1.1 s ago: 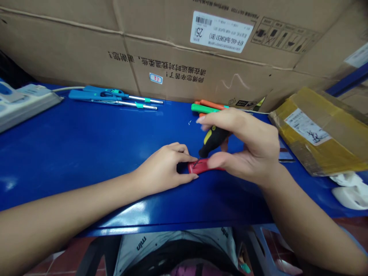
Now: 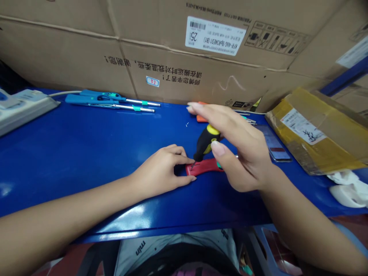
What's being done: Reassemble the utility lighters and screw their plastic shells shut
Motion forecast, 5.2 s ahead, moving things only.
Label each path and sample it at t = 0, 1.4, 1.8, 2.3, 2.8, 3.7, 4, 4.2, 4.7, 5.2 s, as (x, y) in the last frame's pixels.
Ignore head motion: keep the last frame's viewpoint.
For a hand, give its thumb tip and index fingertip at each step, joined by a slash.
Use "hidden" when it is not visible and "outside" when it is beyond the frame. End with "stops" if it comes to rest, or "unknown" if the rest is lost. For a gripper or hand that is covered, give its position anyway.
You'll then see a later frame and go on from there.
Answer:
black and yellow screwdriver: (204, 144) (200, 146) (202, 146) (206, 153) (204, 150) (233, 129) (202, 135) (193, 140) (159, 117) (168, 119)
red utility lighter: (213, 165) (208, 166) (211, 166) (212, 167) (210, 169) (204, 161) stops
left hand: (196, 176)/(198, 167) (195, 178)/(196, 168) (195, 181)/(196, 167) (195, 179)/(196, 168) (196, 177)/(198, 167) (175, 168)/(180, 159) (192, 161)/(184, 148) (184, 148)/(181, 146) (152, 122)/(151, 127) (164, 124)/(157, 122)
right hand: (210, 147)/(188, 115) (206, 153)/(188, 120) (209, 150)/(191, 126) (203, 158)/(198, 140) (209, 154)/(197, 140) (234, 103)/(237, 91) (210, 121)/(215, 124) (202, 124)/(205, 130) (229, 150)/(226, 143) (245, 159)/(246, 154)

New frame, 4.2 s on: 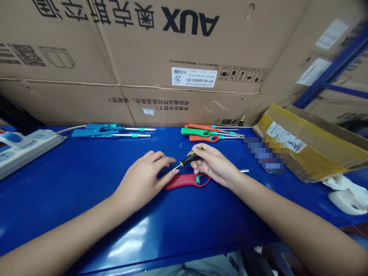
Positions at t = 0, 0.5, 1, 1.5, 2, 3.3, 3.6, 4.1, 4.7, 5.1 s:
black and yellow screwdriver: (184, 162) (154, 143) (162, 144) (184, 159) (184, 159) (165, 138) stops
red utility lighter: (198, 180) (198, 180) (199, 179) (193, 176) (187, 173) (194, 177) (196, 174) (194, 161) (192, 162) (190, 162)
left hand: (177, 170)/(175, 168) (148, 148)/(148, 152) (158, 149)/(153, 147) (182, 183)/(180, 174) (181, 181)/(175, 175) (159, 144)/(156, 146) (165, 139)/(162, 133) (183, 169)/(179, 157) (184, 170)/(179, 158) (183, 167)/(180, 158)
right hand: (190, 147)/(195, 151) (219, 167)/(217, 161) (237, 174)/(238, 169) (216, 174)/(220, 172) (202, 169)/(207, 169) (204, 173)/(206, 169) (204, 170)/(206, 167) (204, 158)/(205, 159) (202, 160)/(201, 160) (225, 128)/(226, 125)

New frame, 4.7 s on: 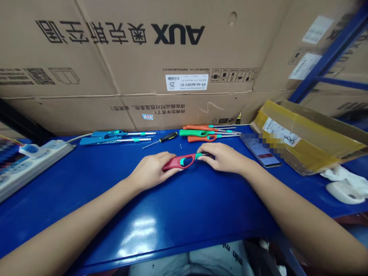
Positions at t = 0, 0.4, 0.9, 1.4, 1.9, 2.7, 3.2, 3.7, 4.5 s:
red utility lighter: (185, 161) (184, 160) (176, 151) (207, 131) (214, 128) stops
orange utility lighter: (206, 128) (206, 128) (205, 127) (231, 89) (217, 103) (189, 120) (191, 120) (191, 140) (202, 128)
left hand: (182, 170)/(178, 159) (181, 167)/(178, 158) (176, 157)/(172, 150) (201, 137)/(199, 131) (197, 131)/(196, 125) (202, 141)/(201, 135) (200, 140)/(197, 138) (192, 149)/(183, 140) (206, 136)/(199, 131)
right hand: (198, 159)/(198, 159) (221, 128)/(222, 124) (228, 126)/(227, 122) (245, 113)/(247, 115) (240, 119)/(244, 119) (215, 133)/(213, 129) (216, 133)/(214, 129) (221, 142)/(217, 144) (211, 145)/(207, 133)

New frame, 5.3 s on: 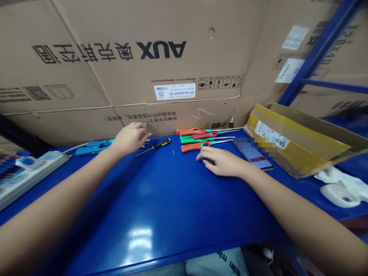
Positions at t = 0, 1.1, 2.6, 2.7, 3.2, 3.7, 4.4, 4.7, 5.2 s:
blue lighter shell cover half: (90, 150) (115, 167) (169, 195) (171, 197) (168, 198) (166, 194) (174, 193) (173, 191) (165, 180)
blue lighter shell base half: hidden (98, 157) (168, 180) (169, 182) stops
green plastic trigger: hidden (103, 157) (170, 178) stops
clear lighter fuel tank: hidden (90, 156) (156, 181) (157, 183) (163, 185) stops
metal nozzle tube with igniter wires: hidden (161, 179) (199, 193) (202, 195) (195, 194) (195, 185) (203, 187) (205, 184) (209, 181)
left hand: (151, 135)/(148, 139) (154, 180)/(161, 177) (169, 184)/(172, 171) (169, 187)/(173, 173) (164, 215)/(162, 201) (161, 210)/(158, 200) (161, 209)/(162, 207) (162, 207)/(165, 208) (155, 172)/(153, 175)
right hand: (206, 162)/(198, 162) (193, 173)/(191, 169) (194, 198)/(197, 194) (199, 203)/(202, 197) (189, 203)/(187, 199) (189, 190)/(190, 188) (197, 196)/(193, 185) (202, 194)/(200, 182) (211, 183)/(214, 184)

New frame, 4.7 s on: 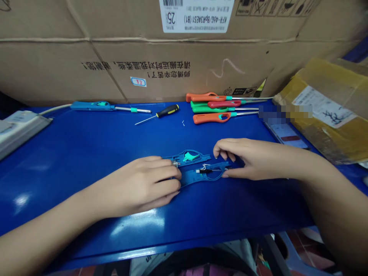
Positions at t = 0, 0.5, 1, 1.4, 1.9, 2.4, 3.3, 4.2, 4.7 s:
blue lighter shell cover half: (195, 176) (185, 160) (174, 140) stops
blue lighter shell base half: (185, 159) (185, 159) (185, 159) (187, 170) (190, 177) (190, 182) (192, 177) (189, 172) (188, 172)
green plastic trigger: (190, 156) (190, 156) (190, 156) (195, 166) (198, 171) (198, 156) stops
clear lighter fuel tank: (174, 163) (174, 163) (174, 163) (170, 175) (174, 181) (165, 159) (174, 158) stops
metal nozzle tube with igniter wires: (232, 166) (233, 161) (230, 138) (226, 144) (245, 147) (240, 144) (231, 138) (233, 144) (233, 149)
left hand: (175, 191)/(179, 191) (166, 147)/(161, 150) (162, 149)/(160, 143) (178, 182)/(178, 168) (185, 181)/(182, 180) (174, 163)/(174, 154) (180, 187)/(183, 172) (179, 182)/(180, 170) (178, 183)/(180, 170)
right hand: (224, 176)/(220, 162) (235, 163)/(240, 165) (224, 139)/(226, 141) (213, 149)/(213, 146) (205, 168)/(207, 172) (206, 159)/(204, 148) (218, 140)/(222, 139) (215, 150)/(222, 147) (218, 152)/(221, 159)

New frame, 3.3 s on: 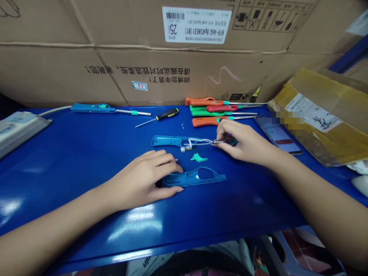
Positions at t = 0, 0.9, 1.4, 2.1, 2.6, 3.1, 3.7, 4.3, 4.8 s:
green plastic trigger: (198, 158) (198, 158) (198, 158) (198, 158) (198, 158) (198, 153) (205, 149) (200, 154) (209, 147)
metal nozzle tube with igniter wires: (229, 141) (231, 146) (231, 151) (230, 149) (230, 151) (227, 150) (231, 151) (234, 159) (220, 161)
left hand: (180, 188)/(183, 174) (179, 184)/(180, 172) (179, 184)/(180, 171) (178, 187)/(180, 175) (179, 188)/(181, 176) (185, 182)/(185, 164) (204, 148)/(198, 149) (199, 153)/(193, 153) (199, 160)/(196, 151)
right hand: (217, 143)/(220, 142) (214, 152)/(220, 149) (217, 154)/(220, 161) (215, 153)/(214, 156) (216, 156)/(213, 152) (207, 157)/(208, 157) (215, 155)/(215, 148) (225, 162)/(217, 159) (208, 155)/(207, 153)

